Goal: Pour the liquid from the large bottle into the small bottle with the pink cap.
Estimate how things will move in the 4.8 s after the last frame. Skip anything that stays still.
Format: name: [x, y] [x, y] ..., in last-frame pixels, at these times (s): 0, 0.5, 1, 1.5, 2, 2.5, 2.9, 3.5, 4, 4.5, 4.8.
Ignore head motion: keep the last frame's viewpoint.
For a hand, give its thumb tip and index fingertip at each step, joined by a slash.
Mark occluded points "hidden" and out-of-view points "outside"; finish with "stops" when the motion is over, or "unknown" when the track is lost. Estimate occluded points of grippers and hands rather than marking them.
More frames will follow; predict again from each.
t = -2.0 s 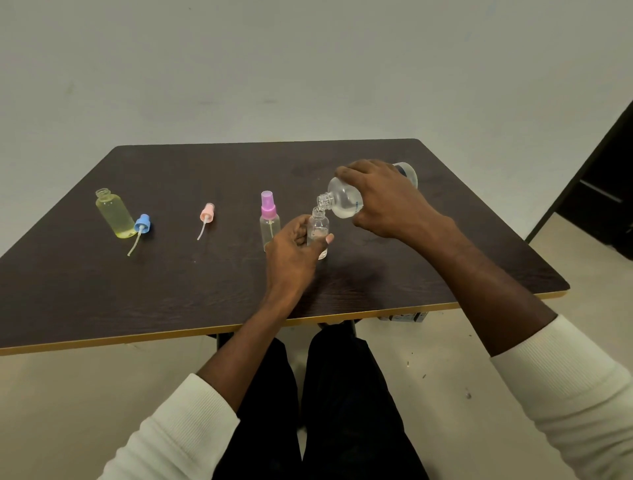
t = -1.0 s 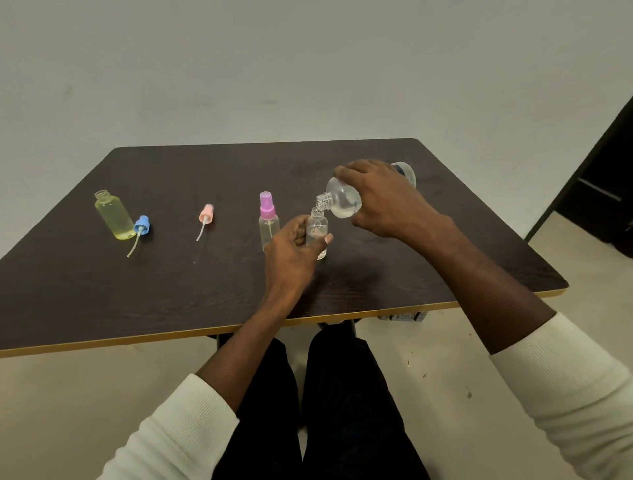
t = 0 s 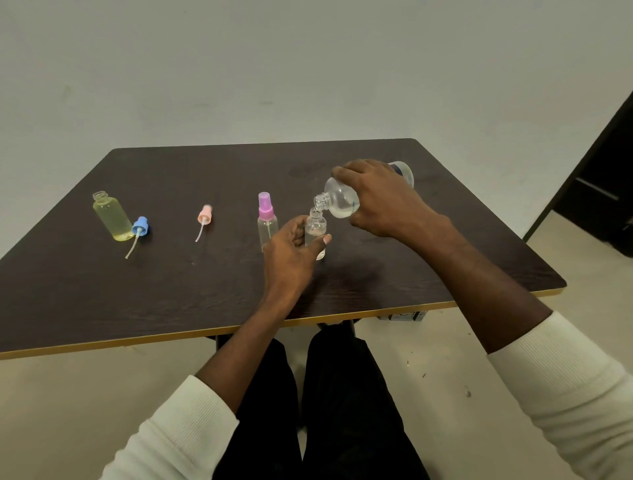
large clear Renu bottle: [364, 190] [365, 189] [364, 190] [364, 189] [364, 188] [364, 188] [364, 189] [364, 190] [347, 200] stops
right hand: [351, 213]/[336, 173] [352, 214]/[336, 173] [352, 214]/[335, 174] [353, 213]/[336, 174] [353, 213]/[335, 175] [354, 212]/[335, 175] [352, 213]/[335, 174] [352, 213]/[336, 172] [337, 216]/[344, 180] [337, 207]/[356, 180] [341, 195]/[372, 178]

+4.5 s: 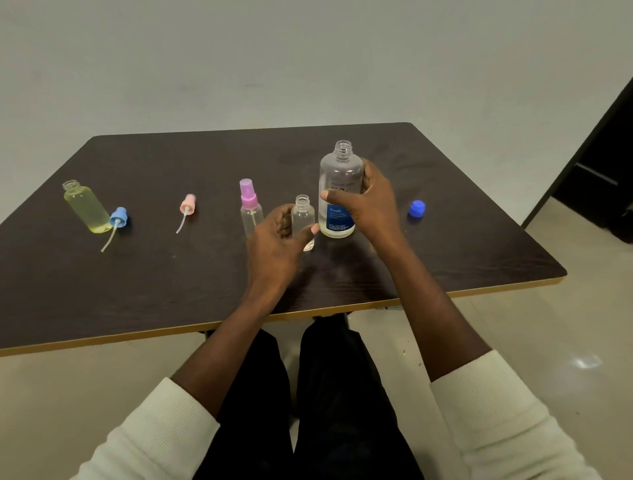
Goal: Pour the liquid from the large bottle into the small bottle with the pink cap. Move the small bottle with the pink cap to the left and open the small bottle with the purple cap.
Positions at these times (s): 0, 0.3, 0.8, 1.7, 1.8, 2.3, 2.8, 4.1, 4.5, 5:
small clear bottle for pink cap: [303, 221] [300, 222] [236, 225] [144, 223] [144, 224] [152, 217] stops
pink spray cap with tube: [188, 205] [188, 205] [188, 205] [178, 198] [177, 197] [133, 133] [129, 142] [137, 187] stops
left hand: [319, 224]/[307, 206] [317, 225]/[305, 206] [249, 227]/[234, 208] [153, 223]/[133, 207] [152, 223]/[133, 208] [161, 216]/[145, 204] stops
right hand: [323, 195]/[344, 164] [327, 181]/[362, 162] [298, 192]/[294, 187] [172, 201]/[186, 199] [172, 195]/[185, 197] [125, 139]/[123, 130] [122, 148]/[119, 141] [129, 190]/[141, 171] [135, 197]/[139, 176] [131, 201]/[135, 179]

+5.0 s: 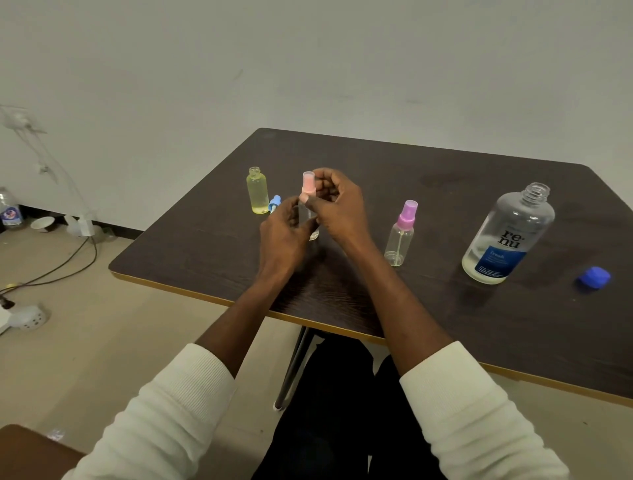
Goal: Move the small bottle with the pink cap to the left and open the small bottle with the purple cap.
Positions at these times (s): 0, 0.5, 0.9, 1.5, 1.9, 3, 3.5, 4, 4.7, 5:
small clear bottle for purple cap: [399, 244] [399, 244] [399, 244] [399, 244] [402, 239] [406, 221] [408, 220] [404, 221] [416, 212] [419, 212]
purple spray cap with tube: [408, 214] [408, 214] [408, 214] [408, 214] [406, 201] [411, 185] [414, 182] [389, 171] [386, 193] [393, 203]
left hand: [318, 214]/[309, 198] [321, 214]/[311, 199] [331, 210]/[314, 195] [388, 222]/[377, 204] [416, 210]/[420, 200] [414, 188]/[415, 190] [414, 194]/[403, 186] [395, 181]/[382, 179] [393, 198]/[382, 201] [399, 197]/[389, 216]
right hand: [303, 196]/[311, 177] [318, 178]/[324, 173] [341, 196]/[338, 182] [417, 236]/[437, 218] [398, 236]/[398, 222] [395, 218]/[403, 216] [398, 216]/[407, 218] [395, 221]/[406, 222] [411, 210]/[418, 203] [413, 210]/[421, 206]

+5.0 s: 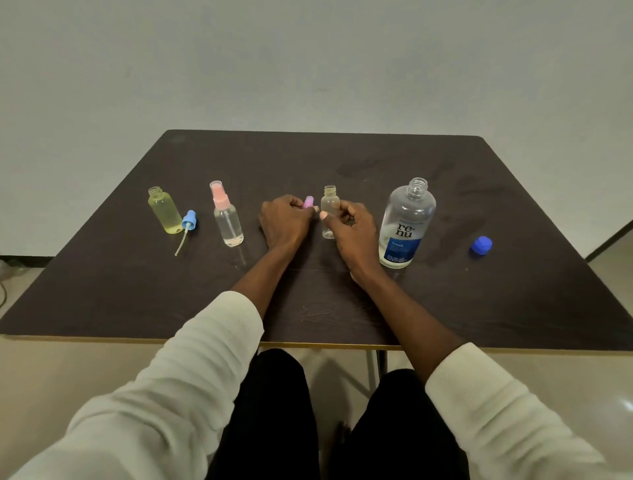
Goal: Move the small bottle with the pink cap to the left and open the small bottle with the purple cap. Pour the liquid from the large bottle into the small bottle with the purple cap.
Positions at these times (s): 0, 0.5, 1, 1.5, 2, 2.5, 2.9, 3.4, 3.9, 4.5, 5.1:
large clear Renu bottle: [405, 226] [405, 226] [405, 226] [405, 226] [405, 226] [405, 226] [405, 226] [413, 222] [392, 211] [397, 217] [396, 214]
small clear bottle for purple cap: [330, 212] [334, 214] [332, 213] [331, 211] [329, 220] [340, 232] stops
left hand: [313, 196]/[307, 216] [313, 197]/[305, 212] [306, 196]/[298, 214] [289, 197]/[286, 198] [333, 224]/[313, 199] [347, 239]/[339, 214] [351, 244]/[339, 218] [350, 242]/[338, 217] [348, 239]/[338, 214] [351, 242]/[344, 216] [351, 244]/[344, 219]
right hand: [323, 211]/[332, 204] [328, 212]/[333, 208] [327, 212]/[332, 208] [328, 212]/[334, 203] [333, 224]/[334, 216] [354, 247]/[350, 232] [371, 241]/[383, 239] [384, 209]/[428, 199] [371, 228]/[386, 184] [374, 237]/[376, 187] [375, 239]/[372, 187]

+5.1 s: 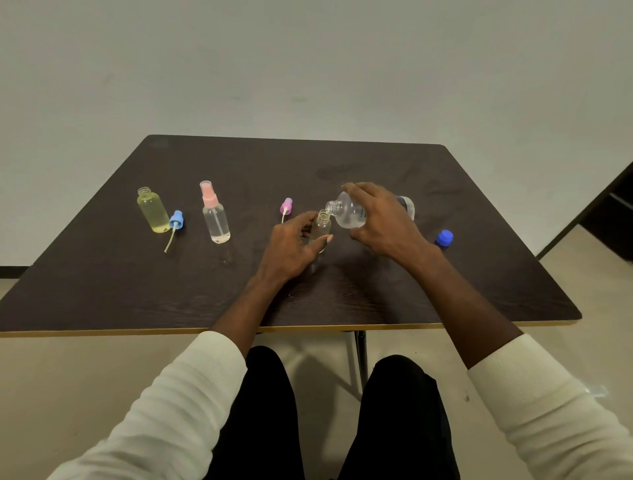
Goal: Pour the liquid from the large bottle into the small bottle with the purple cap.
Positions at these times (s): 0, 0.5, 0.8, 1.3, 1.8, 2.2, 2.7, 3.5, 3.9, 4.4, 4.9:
large clear Renu bottle: [369, 210] [371, 201] [371, 198] stops
right hand: [351, 231]/[348, 186] [353, 227]/[343, 184] [353, 224]/[342, 180] stops

